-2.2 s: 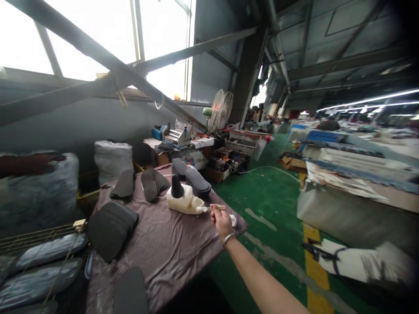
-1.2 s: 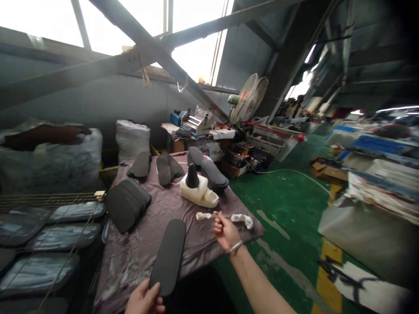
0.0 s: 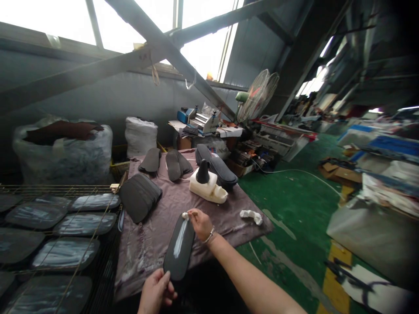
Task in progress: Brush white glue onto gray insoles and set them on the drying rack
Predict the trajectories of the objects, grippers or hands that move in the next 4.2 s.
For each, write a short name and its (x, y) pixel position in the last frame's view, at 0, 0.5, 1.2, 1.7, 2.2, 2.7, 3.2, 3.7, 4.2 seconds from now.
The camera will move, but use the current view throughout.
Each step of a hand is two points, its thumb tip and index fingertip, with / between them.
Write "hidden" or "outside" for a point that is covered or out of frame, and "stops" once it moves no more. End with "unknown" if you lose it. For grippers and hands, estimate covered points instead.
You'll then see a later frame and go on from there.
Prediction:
wooden-handled glue brush: (190, 215) (188, 222) (192, 230) (193, 235) (191, 239) (179, 243) (185, 235) (193, 233) (205, 213)
right hand: (190, 216)/(186, 217) (190, 223)/(186, 225) (193, 239)/(188, 239) (193, 229)/(194, 243) (193, 232)/(191, 243) (182, 229)/(184, 242) (185, 228)/(183, 237) (194, 242)/(191, 240) (207, 212)/(203, 215)

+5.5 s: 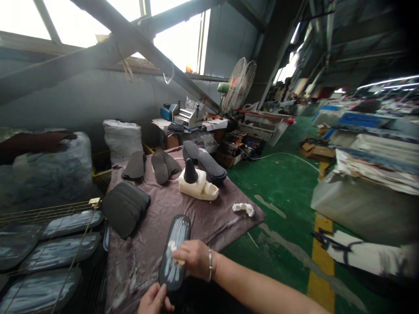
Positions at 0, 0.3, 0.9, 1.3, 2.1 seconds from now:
wooden-handled glue brush: (176, 254) (182, 255) (173, 257) (167, 268) (182, 251)
right hand: (178, 257)/(176, 255) (184, 257)/(181, 256) (175, 247)/(176, 260) (169, 276)/(165, 275) (184, 247)/(182, 252)

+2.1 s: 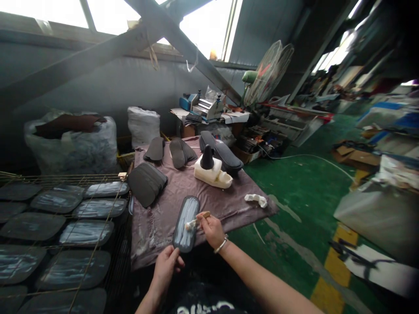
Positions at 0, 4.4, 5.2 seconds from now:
wooden-handled glue brush: (197, 221) (241, 191) (193, 231)
gray insole: hidden (197, 225) (188, 232)
left hand: (181, 246)/(179, 256) (193, 240)/(188, 228) (184, 253)/(181, 257)
right hand: (199, 217)/(196, 222) (250, 186)/(243, 189) (191, 237)/(188, 236)

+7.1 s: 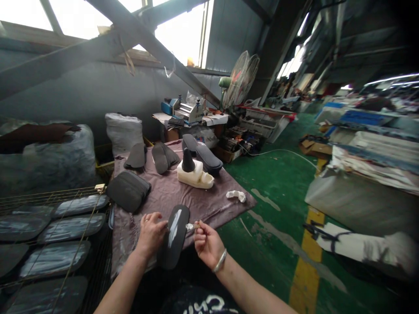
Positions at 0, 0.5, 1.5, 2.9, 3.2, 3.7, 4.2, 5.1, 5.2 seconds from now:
wooden-handled glue brush: (196, 226) (196, 227) (187, 234) (186, 233) (184, 229) (180, 220) (173, 221) (172, 224) (174, 224)
left hand: (165, 227)/(169, 224) (169, 233)/(171, 223) (164, 241)/(170, 230) (169, 241)/(175, 236) (172, 237)/(177, 235) (173, 230)/(176, 228) (167, 233)/(169, 229) stops
right hand: (199, 221)/(198, 224) (205, 222)/(200, 223) (190, 232)/(187, 232) (186, 231)/(185, 233) (185, 226)/(184, 228) (180, 218)/(178, 221) (173, 219)/(174, 222) stops

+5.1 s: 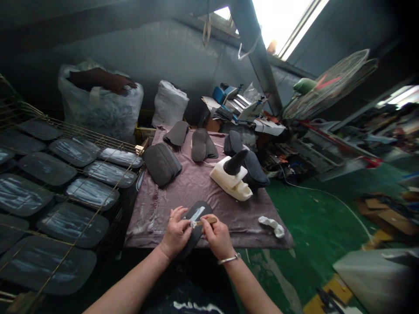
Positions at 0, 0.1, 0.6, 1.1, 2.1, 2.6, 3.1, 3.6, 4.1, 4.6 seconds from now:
wooden-handled glue brush: (203, 222) (204, 223) (205, 223) (203, 221) (202, 222) (203, 220) (208, 230) (217, 239) (218, 243) (228, 244)
left hand: (188, 226)/(193, 224) (188, 226)/(193, 224) (189, 226)/(193, 224) (188, 226)/(193, 225) (188, 226)/(192, 226) (189, 227)/(193, 227) (190, 232)/(193, 235) (185, 233)/(180, 228) (172, 240)/(172, 227) (193, 225)/(189, 211)
right hand: (204, 220)/(202, 222) (206, 221)/(204, 222) (206, 220)/(205, 222) (203, 220)/(201, 221) (203, 220)/(200, 222) (203, 219)/(202, 221) (213, 232)/(210, 230) (218, 244)/(216, 240) (217, 246)/(215, 243) (232, 248)/(226, 246)

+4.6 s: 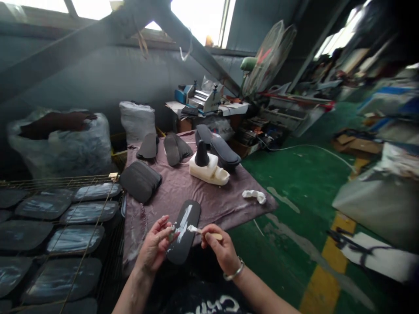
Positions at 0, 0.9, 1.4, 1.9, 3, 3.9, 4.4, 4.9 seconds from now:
wooden-handled glue brush: (204, 233) (214, 245) (218, 247) (218, 251) (225, 252) (222, 255) (220, 266) (219, 267)
left hand: (171, 229)/(167, 217) (190, 236)/(185, 213) (194, 236)/(187, 214) (196, 237)/(188, 215) (186, 230)/(184, 213) (189, 234)/(186, 214) (188, 235)/(185, 215) (191, 238)/(187, 217)
right hand: (207, 235)/(204, 235) (216, 247)/(210, 244) (220, 250)/(214, 248) (219, 251)/(213, 250) (230, 254)/(223, 249) (229, 262)/(224, 256) (228, 282)/(220, 274) (226, 282)/(216, 275)

